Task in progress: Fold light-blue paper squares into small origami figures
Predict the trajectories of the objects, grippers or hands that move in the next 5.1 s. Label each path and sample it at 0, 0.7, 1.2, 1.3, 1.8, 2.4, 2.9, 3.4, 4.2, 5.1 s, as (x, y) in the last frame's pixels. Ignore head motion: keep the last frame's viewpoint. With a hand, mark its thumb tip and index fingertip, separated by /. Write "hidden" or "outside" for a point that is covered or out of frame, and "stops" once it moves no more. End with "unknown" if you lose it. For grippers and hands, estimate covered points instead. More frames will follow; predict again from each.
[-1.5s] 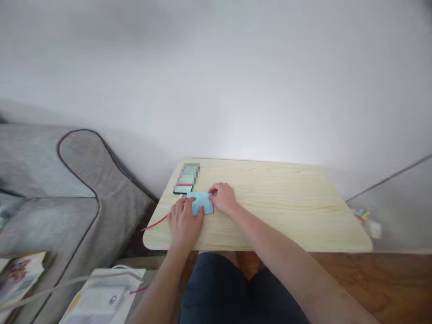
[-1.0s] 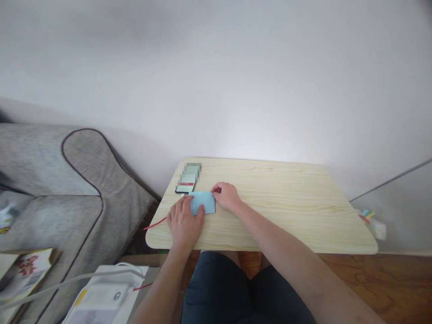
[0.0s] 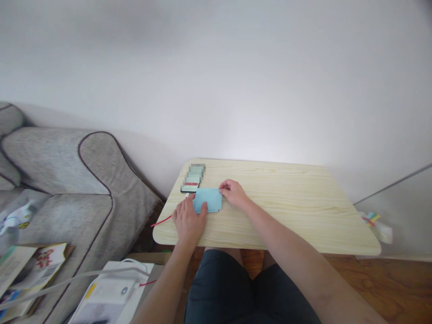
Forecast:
light-blue paper square: (208, 200) (232, 197) (245, 198) (247, 200) (254, 196) (260, 183) stops
left hand: (205, 203)/(196, 196) (230, 192)/(228, 190) (243, 195)/(242, 197) (243, 195)/(242, 196) (249, 190)/(247, 192) (255, 178)/(252, 180) (256, 180)/(253, 182) (254, 179)/(252, 180) stops
right hand: (221, 191)/(220, 189) (243, 190)/(244, 188) (254, 191)/(254, 191) (255, 191)/(255, 192) (261, 193)/(261, 188) (271, 178)/(270, 169) (271, 182)/(270, 175) (269, 182)/(270, 183) (270, 182)/(269, 175) (267, 190)/(265, 185)

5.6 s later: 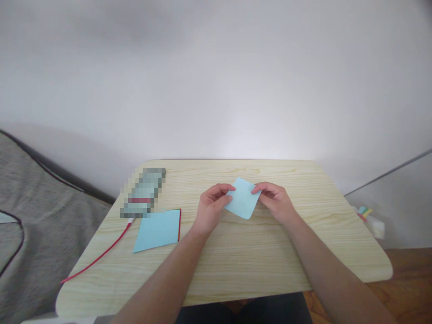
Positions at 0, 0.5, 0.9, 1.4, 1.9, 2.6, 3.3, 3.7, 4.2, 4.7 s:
light-blue paper square: (243, 198) (248, 199) (241, 188) (243, 193) (243, 193) (244, 195) (246, 197) (243, 193) (243, 209) (241, 208)
left hand: (232, 197)/(234, 191) (229, 202)/(237, 192) (238, 198)/(236, 192) (237, 196)/(228, 185) (238, 196)/(235, 195) (240, 197)/(236, 195) (246, 202)/(242, 201) (243, 198)/(238, 197) (243, 202)/(242, 201) (243, 200)/(240, 198)
right hand: (255, 194)/(254, 193) (259, 194)/(260, 193) (251, 206)/(250, 186) (252, 197)/(255, 194) (253, 196)/(253, 180) (254, 190)/(254, 197) (256, 191)/(256, 197) (249, 198)/(246, 201) (247, 209)/(252, 216) (251, 200)/(248, 204)

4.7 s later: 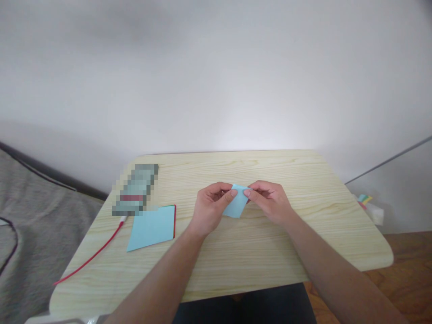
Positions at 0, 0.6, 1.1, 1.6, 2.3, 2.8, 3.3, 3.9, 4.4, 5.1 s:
light-blue paper square: (237, 202) (238, 205) (238, 203) (237, 200) (236, 197) (233, 193) (232, 193) (233, 187) (245, 224) (232, 257)
left hand: (238, 193)/(236, 191) (237, 191)/(237, 190) (237, 193)/(235, 191) (233, 189)/(230, 192) (230, 186)/(227, 190) (227, 183)/(224, 188) (225, 183)/(223, 187) (231, 188)/(225, 177) (242, 221)/(244, 206) (225, 239)/(227, 246)
right hand: (247, 193)/(245, 197) (246, 194)/(246, 197) (246, 193)/(248, 198) (243, 194)/(244, 202) (241, 198)/(244, 208) (240, 200)/(242, 210) (239, 203)/(244, 212) (241, 194)/(242, 205) (259, 235)/(252, 235) (253, 270)/(241, 276)

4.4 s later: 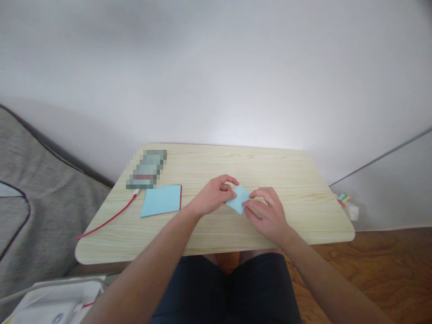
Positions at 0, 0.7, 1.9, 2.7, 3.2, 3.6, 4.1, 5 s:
light-blue paper square: (239, 199) (228, 218) (224, 164) (228, 175) (229, 177) (228, 175) stops
left hand: (237, 196)/(239, 186) (223, 205)/(224, 213) (222, 164)/(219, 163) (226, 169)/(227, 172) stops
right hand: (249, 208)/(244, 206) (243, 229)/(234, 227) (232, 172)/(234, 162) (235, 173)/(236, 172) (235, 174)/(236, 174) (234, 173)/(233, 170) (235, 171)/(237, 171) (236, 171)/(237, 171)

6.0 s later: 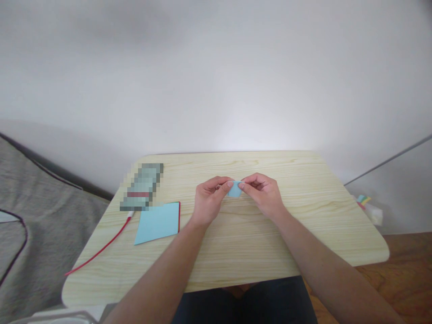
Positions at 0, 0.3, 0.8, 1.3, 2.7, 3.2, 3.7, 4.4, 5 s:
right hand: (240, 186)/(243, 185) (240, 185)/(244, 187) (237, 186)/(239, 193) (236, 189)/(237, 198) (242, 182)/(241, 192) (243, 184)/(243, 173) (241, 186)/(242, 178) (240, 189)/(240, 182) (241, 192)/(239, 187)

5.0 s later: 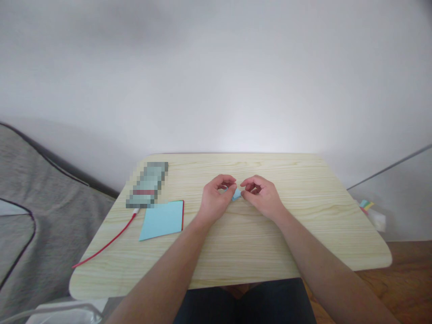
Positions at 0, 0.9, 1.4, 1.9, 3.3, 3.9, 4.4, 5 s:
light-blue paper square: (237, 193) (238, 186) (242, 220) (243, 246) (241, 242) (242, 241) (241, 242) (244, 247)
left hand: (235, 187)/(236, 182) (228, 192)/(234, 184) (235, 232)/(244, 226) (237, 262)/(246, 252) (235, 251)/(233, 251) (235, 251)/(234, 250) (229, 254)/(234, 251) (228, 250)/(236, 247)
right hand: (244, 193)/(242, 187) (248, 186)/(244, 176) (254, 214)/(247, 213) (252, 246)/(247, 244) (247, 255)/(248, 255) (248, 256)/(242, 254) (249, 256)/(243, 254) (247, 290)/(242, 259)

